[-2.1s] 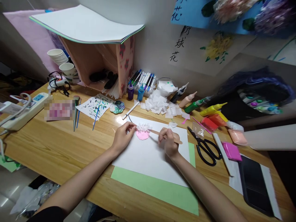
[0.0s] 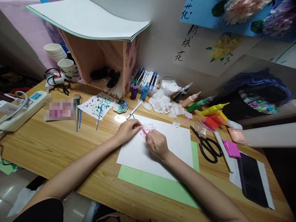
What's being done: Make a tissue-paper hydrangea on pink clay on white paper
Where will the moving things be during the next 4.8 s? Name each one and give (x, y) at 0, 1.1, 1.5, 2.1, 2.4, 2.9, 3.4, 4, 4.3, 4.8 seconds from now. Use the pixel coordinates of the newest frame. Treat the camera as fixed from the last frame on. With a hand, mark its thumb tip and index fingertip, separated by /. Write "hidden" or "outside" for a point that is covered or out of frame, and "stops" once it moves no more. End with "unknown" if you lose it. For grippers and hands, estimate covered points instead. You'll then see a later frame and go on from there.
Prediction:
peach clay sculpting tool: (150, 139) (150, 134) (151, 125) (153, 133) (156, 127) (172, 131) (184, 128) (170, 136) (172, 135) (167, 141)
white tissue square: (176, 125) (176, 125) (176, 125) (176, 125) (176, 125) (176, 125) (178, 123) (159, 138) (154, 134) (152, 133)
left hand: (142, 127)/(141, 128) (141, 127)/(141, 127) (141, 127)/(141, 128) (142, 127)/(142, 128) (142, 127)/(141, 128) (141, 125)/(140, 128) (137, 120)/(137, 124) (159, 142)/(157, 138) (153, 135)/(151, 137) (151, 131)/(149, 133)
right hand: (148, 135)/(147, 143) (150, 128)/(150, 140) (150, 115)/(148, 130) (151, 127)/(150, 139) (157, 117)/(152, 131) (176, 122)/(167, 133) (180, 128)/(181, 129) (163, 139)/(167, 138) (166, 134)/(167, 136) (169, 139)/(164, 148)

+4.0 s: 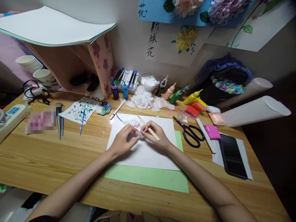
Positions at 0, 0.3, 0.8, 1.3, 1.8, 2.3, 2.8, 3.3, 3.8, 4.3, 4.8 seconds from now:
peach clay sculpting tool: (149, 129) (152, 128) (147, 135) (145, 134) (143, 127) (148, 127) (143, 129) (141, 125) (153, 123) (164, 123) (165, 122)
white tissue square: (140, 133) (137, 130) (135, 129) hidden hidden hidden hidden hidden hidden hidden hidden
left hand: (139, 137)/(139, 133) (135, 131)/(134, 134) (134, 127)/(132, 130) (121, 122)/(122, 123) (122, 125)/(122, 122) (122, 125)/(122, 122) (122, 125)/(123, 123) (122, 125)/(123, 123) (121, 125)/(122, 123) (138, 104)/(135, 103) (138, 99)/(138, 101)
right hand: (143, 133)/(147, 132) (145, 128)/(147, 130) (148, 132)/(146, 141) (144, 131)/(143, 140) (140, 120)/(142, 132) (146, 120)/(146, 134) (140, 124)/(144, 136) (137, 117)/(142, 131) (151, 113)/(150, 129) (170, 114)/(163, 126) (170, 115)/(163, 126)

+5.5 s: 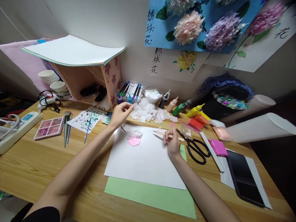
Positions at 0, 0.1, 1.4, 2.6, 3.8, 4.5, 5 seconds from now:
peach clay sculpting tool: (168, 135) (168, 135) (144, 140) (141, 144) (140, 141) (156, 137) (159, 135)
white tissue square: (135, 107) (137, 113) (135, 142) hidden hidden hidden hidden
left hand: (134, 107)/(134, 109) (135, 114)/(134, 116) (131, 142)/(133, 141) (128, 136)/(130, 136) (123, 136)/(127, 136) (134, 117)/(135, 115) (133, 111)/(133, 112)
right hand: (174, 128)/(167, 139) (174, 128)/(167, 139) (143, 132)/(141, 144) (139, 142)/(141, 151) (139, 135)/(140, 148) (160, 128)/(153, 141) (164, 128)/(156, 140)

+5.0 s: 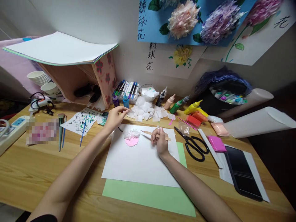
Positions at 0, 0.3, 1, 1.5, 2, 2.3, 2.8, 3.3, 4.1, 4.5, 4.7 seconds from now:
peach clay sculpting tool: (156, 134) (155, 139) (145, 147) (144, 146) (138, 135) (141, 139) (141, 143) (139, 130) (158, 138) stops
white tissue square: (131, 113) (134, 145) (133, 141) hidden hidden hidden hidden hidden hidden hidden hidden
white tissue square: hidden hidden hidden hidden hidden hidden hidden hidden (133, 116) (133, 119) (133, 124)
left hand: (129, 111)/(129, 112) (131, 140)/(132, 141) (130, 137)/(130, 139) (123, 134)/(124, 132) (123, 135)/(124, 133) (123, 135)/(124, 133) (123, 135)/(124, 133) (123, 135)/(124, 133) (133, 119)/(133, 117) (129, 113)/(128, 114) (131, 124)/(130, 125)
right hand: (161, 127)/(153, 140) (159, 132)/(152, 145) (144, 144)/(143, 154) (142, 143)/(141, 152) (135, 125)/(138, 140) (139, 131)/(139, 146) (140, 136)/(140, 149) (138, 117)/(139, 132) (162, 128)/(157, 142) stops

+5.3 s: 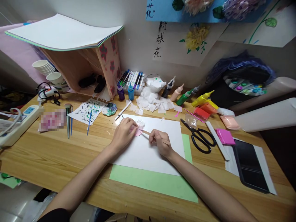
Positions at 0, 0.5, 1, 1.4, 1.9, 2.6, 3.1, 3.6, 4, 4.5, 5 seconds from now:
peach clay sculpting tool: (154, 136) (150, 137) (146, 127) (148, 128) (147, 135) (147, 125) (151, 123) (164, 130) (165, 130) (164, 135) (153, 139)
white tissue square: hidden hidden hidden hidden hidden hidden hidden (137, 110) (136, 109) (140, 131) (140, 130)
left hand: (136, 127)/(137, 128) (127, 122)/(129, 120) (126, 124)/(128, 121) (126, 124)/(128, 122) (126, 124)/(128, 122) (126, 124)/(128, 123) (126, 124)/(128, 124) (136, 111)/(135, 113) (134, 107)/(133, 107) (139, 132)/(138, 128) (137, 129)/(137, 125)
right hand: (155, 130)/(151, 143) (148, 133)/(147, 143) (143, 118)/(144, 131) (145, 119)/(146, 133) (146, 129)/(146, 141) (145, 117)/(146, 130) (147, 115)/(149, 129) (167, 122)/(164, 134) (168, 122)/(164, 134) (166, 127)/(161, 140) (151, 136)/(151, 145)

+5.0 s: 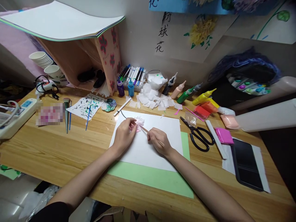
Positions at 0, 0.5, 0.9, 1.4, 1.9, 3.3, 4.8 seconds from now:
peach clay sculpting tool: (152, 136) (149, 134) (148, 124) (152, 130) (148, 127) (165, 131) (157, 141)
white tissue square: hidden hidden hidden hidden hidden (132, 101) (140, 126)
left hand: (136, 125)/(136, 122) (125, 121)/(127, 119) (125, 121)/(127, 120) (125, 121)/(127, 120) (125, 122)/(127, 120) (131, 102)/(129, 104) (136, 120)/(136, 118)
right hand: (150, 133)/(149, 142) (146, 130)/(147, 139) (145, 117)/(146, 129) (149, 123)/(149, 136) (145, 121)/(146, 133) (169, 123)/(163, 135) (156, 136)/(152, 145)

